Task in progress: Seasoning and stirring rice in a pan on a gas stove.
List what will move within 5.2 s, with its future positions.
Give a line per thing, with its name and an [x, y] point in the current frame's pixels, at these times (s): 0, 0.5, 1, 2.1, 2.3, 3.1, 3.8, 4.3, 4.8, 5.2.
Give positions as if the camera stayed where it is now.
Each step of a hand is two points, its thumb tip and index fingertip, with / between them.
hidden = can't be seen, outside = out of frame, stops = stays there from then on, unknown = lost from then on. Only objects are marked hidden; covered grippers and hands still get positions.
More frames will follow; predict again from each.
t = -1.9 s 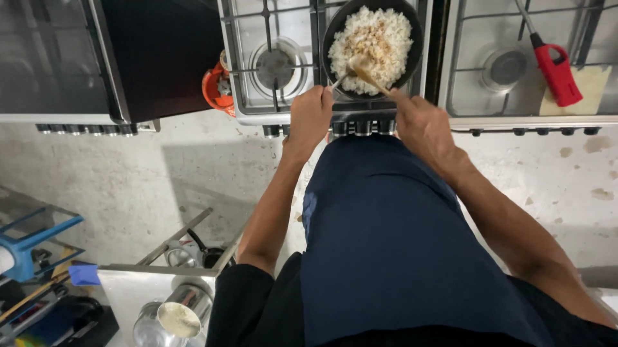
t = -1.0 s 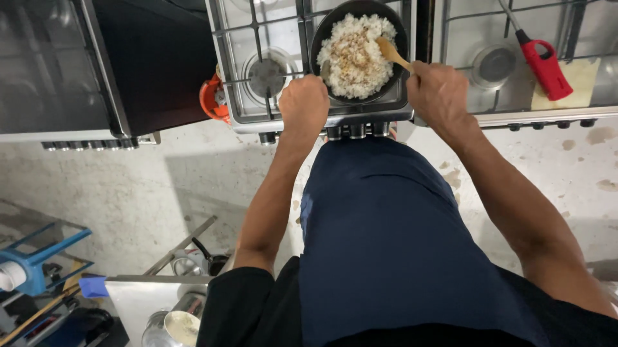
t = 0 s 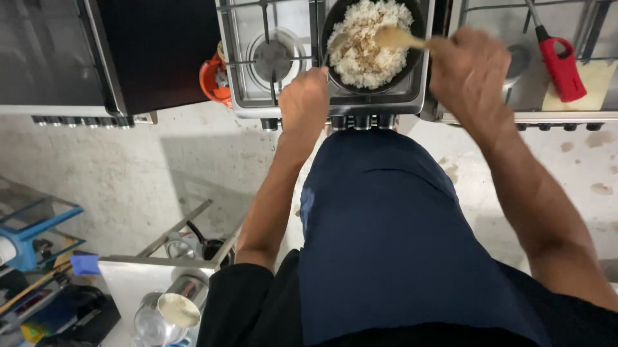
wooden spoon: [409, 41] [389, 33] [390, 58] [414, 71] [404, 73] outside outside [385, 8] [414, 20] [406, 37]
metal spoon with wooden handle: [324, 67] [330, 66] [332, 74] [329, 80] [334, 74] [330, 37] [323, 29] [323, 33] [317, 49] [336, 57]
left hand: [325, 71]/[319, 85] [333, 67]/[330, 83] [332, 76]/[329, 89] [322, 92]/[320, 99] [330, 77]/[325, 91] [331, 39]/[324, 55] [324, 37]/[317, 45] [322, 41]/[317, 49] [318, 53]/[312, 72] [339, 58]/[331, 77]
right hand: [446, 53]/[436, 51] [419, 41]/[408, 36] [416, 70]/[404, 61] [432, 72]/[427, 69] [421, 73]/[416, 69] [435, 14]/outside [426, 21]/[411, 8] [419, 30]/[403, 11] [439, 30]/[433, 24] [421, 46]/[417, 39]

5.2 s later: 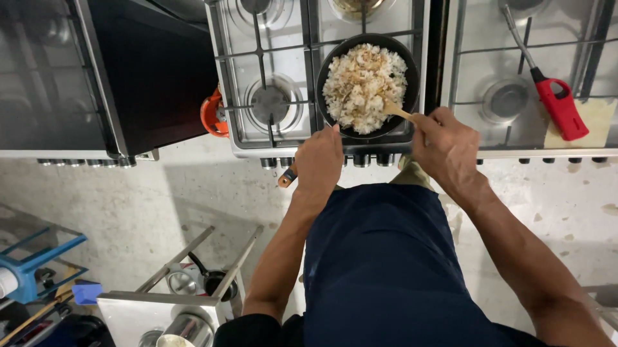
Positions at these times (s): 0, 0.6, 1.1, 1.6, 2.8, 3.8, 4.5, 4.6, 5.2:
wooden spoon: [403, 114] [393, 97] [395, 103] [400, 104] [397, 104] [381, 102] [397, 105] [403, 94] [401, 93]
metal spoon with wooden handle: [335, 126] [339, 118] [335, 113] [332, 114] [333, 106] [330, 104] [340, 100] [341, 99] [332, 98]
left hand: [338, 129]/[331, 144] [341, 123]/[331, 133] [336, 116]/[329, 125] [333, 117]/[327, 124] [335, 109]/[327, 121] [329, 110]/[323, 119] [343, 103]/[333, 111] [342, 103]/[334, 109] [331, 101]/[327, 108]
right hand: [417, 123]/[413, 116] [419, 117]/[407, 103] [427, 119]/[413, 107] [434, 115]/[420, 106] [431, 115]/[415, 110] [411, 112]/[395, 106] [427, 115]/[417, 110] [435, 105]/[427, 100] [427, 108]/[421, 103]

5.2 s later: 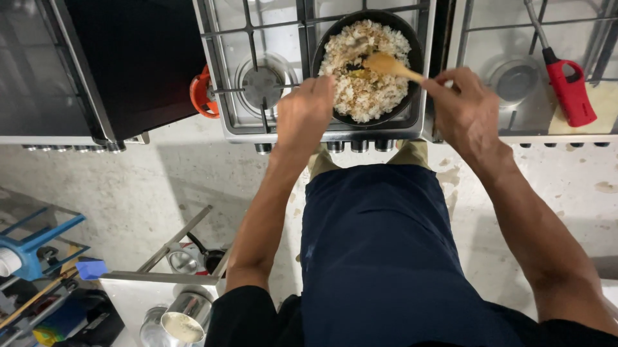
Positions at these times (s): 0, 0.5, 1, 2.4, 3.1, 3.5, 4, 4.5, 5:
wooden spoon: [404, 72] [402, 67] [396, 77] [389, 74] [385, 92] [389, 84] [384, 90] [387, 81] [378, 97]
metal spoon with wooden handle: [330, 77] [324, 80] [333, 99] [320, 98] [325, 104] [321, 101] [318, 96] [324, 100] [327, 93]
left hand: [329, 81]/[324, 88] [325, 84]/[317, 97] [334, 102]/[326, 114] [321, 103]/[315, 118] [326, 109]/[319, 118] [322, 106]/[314, 122] [320, 99]/[313, 114] [325, 103]/[318, 117] [329, 96]/[320, 109]
right hand: [431, 89]/[425, 84] [430, 82]/[422, 81] [432, 86]/[417, 84] [423, 78]/[405, 78] [414, 96]/[398, 94] [421, 90]/[406, 88] [413, 92]/[402, 93] [421, 89]/[410, 88] [408, 107]/[394, 103]

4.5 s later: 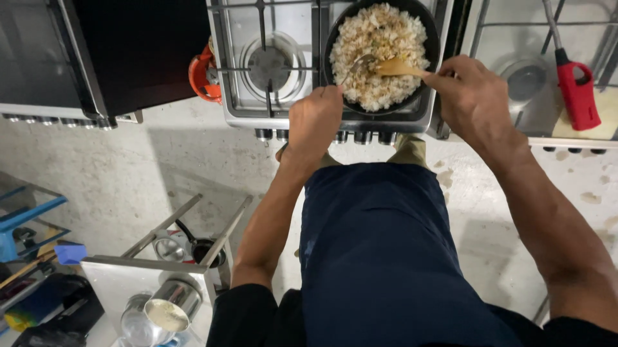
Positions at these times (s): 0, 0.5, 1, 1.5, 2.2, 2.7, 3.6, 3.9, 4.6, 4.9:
wooden spoon: [408, 70] [396, 87] [383, 85] [428, 87] [396, 86] [410, 100] [414, 77] [426, 92] [435, 84] [405, 96]
metal spoon with wooden handle: [340, 86] [344, 79] [337, 79] [354, 85] [348, 82] [338, 87] [336, 90] [365, 83] [358, 82] [357, 82]
left hand: [340, 89]/[331, 104] [345, 82]/[334, 95] [336, 83]/[326, 96] [354, 91]/[346, 98] [347, 85]/[336, 97] [336, 92]/[324, 104] [336, 93]/[323, 106] [365, 87]/[355, 95] [358, 89]/[345, 100] [358, 85]/[347, 94]
right hand: [443, 82]/[431, 80] [427, 100]/[413, 94] [415, 96]/[399, 92] [454, 102]/[447, 98] [421, 107]/[412, 95] [442, 107]/[431, 101] [447, 87]/[437, 83] [452, 120]/[444, 107] [448, 118]/[449, 99] [426, 121]/[422, 108]

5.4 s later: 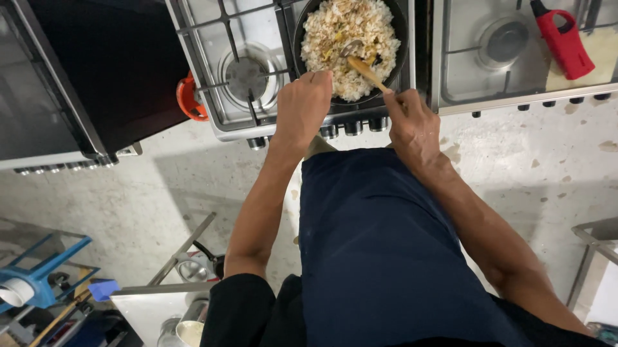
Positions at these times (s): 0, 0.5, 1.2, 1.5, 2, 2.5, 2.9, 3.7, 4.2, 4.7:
wooden spoon: [373, 78] [389, 68] [381, 74] [387, 87] [390, 62] [395, 67] [403, 52] [397, 65] [386, 56] [376, 61]
metal spoon with wooden handle: [330, 71] [330, 84] [324, 78] [321, 80] [342, 57] [342, 66] [342, 54] [327, 56] [318, 73] [314, 78]
left hand: [330, 75]/[321, 86] [330, 89]/[320, 101] [324, 83]/[316, 94] [322, 85]/[315, 93] [343, 61]/[330, 74] [338, 73]/[332, 82] [340, 59]/[333, 66] [327, 61]/[317, 75] [319, 79]/[312, 93] [313, 83]/[308, 93]
right hand: [398, 107]/[388, 92] [411, 92]/[405, 77] [403, 93]/[397, 85] [408, 105]/[401, 99] [413, 89]/[406, 74] [421, 99]/[409, 76] [426, 84]/[416, 69] [422, 93]/[411, 79] [410, 69]/[405, 65] [403, 68]/[394, 66]

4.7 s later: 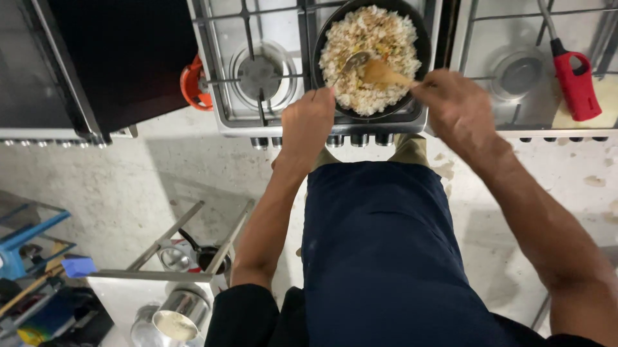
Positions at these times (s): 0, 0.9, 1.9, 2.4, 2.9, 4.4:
wooden spoon: [398, 79] [376, 66] [387, 72] [412, 61] [395, 83] [394, 54]
metal spoon with wooden handle: [334, 87] [293, 125] [305, 119] [302, 103] [331, 103] [336, 64]
left hand: [333, 92]/[325, 101] [292, 133]/[289, 136] [307, 121]/[301, 136] [304, 108]/[301, 125] [335, 103]/[331, 120] [335, 71]/[335, 72]
right hand: [425, 90]/[415, 87] [406, 58]/[398, 59] [418, 70]/[411, 67] [436, 67]/[439, 63] [408, 87]/[407, 87] [420, 70]/[411, 63]

